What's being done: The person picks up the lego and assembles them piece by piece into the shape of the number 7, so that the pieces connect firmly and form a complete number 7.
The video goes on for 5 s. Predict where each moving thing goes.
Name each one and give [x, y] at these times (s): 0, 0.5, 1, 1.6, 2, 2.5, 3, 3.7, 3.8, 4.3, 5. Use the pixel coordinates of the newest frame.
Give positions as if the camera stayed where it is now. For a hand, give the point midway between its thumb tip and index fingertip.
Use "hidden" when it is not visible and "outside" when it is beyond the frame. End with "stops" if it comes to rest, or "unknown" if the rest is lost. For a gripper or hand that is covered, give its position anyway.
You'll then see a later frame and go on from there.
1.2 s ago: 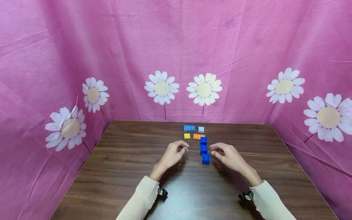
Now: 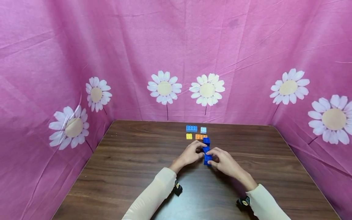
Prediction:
dark blue square lego brick: [208, 159] [210, 160] [213, 160] [213, 159] [213, 160] [212, 159] [209, 155] [204, 149] [203, 149] [200, 149] [196, 151]
dark blue square lego brick: [206, 150] [206, 150] [204, 153] [201, 156] [200, 156] [200, 157] [198, 157] [197, 157] [197, 157] [196, 158] [196, 160]
left hand: [210, 151] [213, 151] [211, 156] [206, 158] [206, 158] [205, 159] [204, 159] [203, 160] stops
right hand: [211, 160] [213, 161] [216, 162] [216, 161] [215, 162] [215, 161] [211, 154] [206, 151] [205, 151] [201, 151] [198, 154]

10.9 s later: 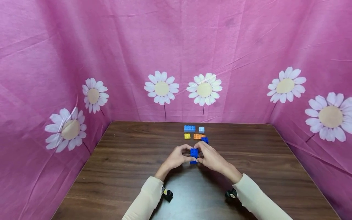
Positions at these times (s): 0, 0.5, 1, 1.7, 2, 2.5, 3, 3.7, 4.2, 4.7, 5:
right hand: [199, 156] [208, 139] [206, 138] [206, 143] [207, 145] [206, 146] [207, 146] [207, 144] [206, 143] [204, 143] [203, 143]

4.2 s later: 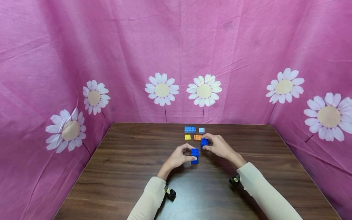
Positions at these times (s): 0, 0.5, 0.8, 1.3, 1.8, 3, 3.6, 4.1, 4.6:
dark blue square lego brick: [205, 144] [204, 143] [203, 142] [200, 143] [197, 144] [196, 148] stops
right hand: [206, 144] [204, 143] [203, 144] [200, 144] [197, 145] [196, 150] stops

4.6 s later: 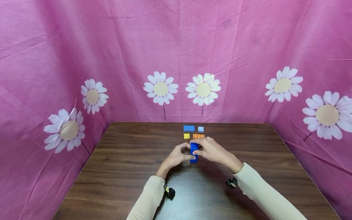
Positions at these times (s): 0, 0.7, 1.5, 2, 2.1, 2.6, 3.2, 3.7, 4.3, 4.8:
right hand: [195, 149] [194, 149] [195, 149] [195, 149] [195, 149] [195, 150] [194, 149] [199, 149] [208, 137] [205, 136]

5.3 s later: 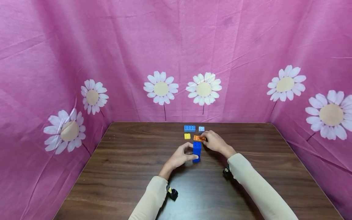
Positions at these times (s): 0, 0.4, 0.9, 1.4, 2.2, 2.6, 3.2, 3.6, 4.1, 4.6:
left hand: [201, 154] [202, 154] [203, 153] [203, 148] stops

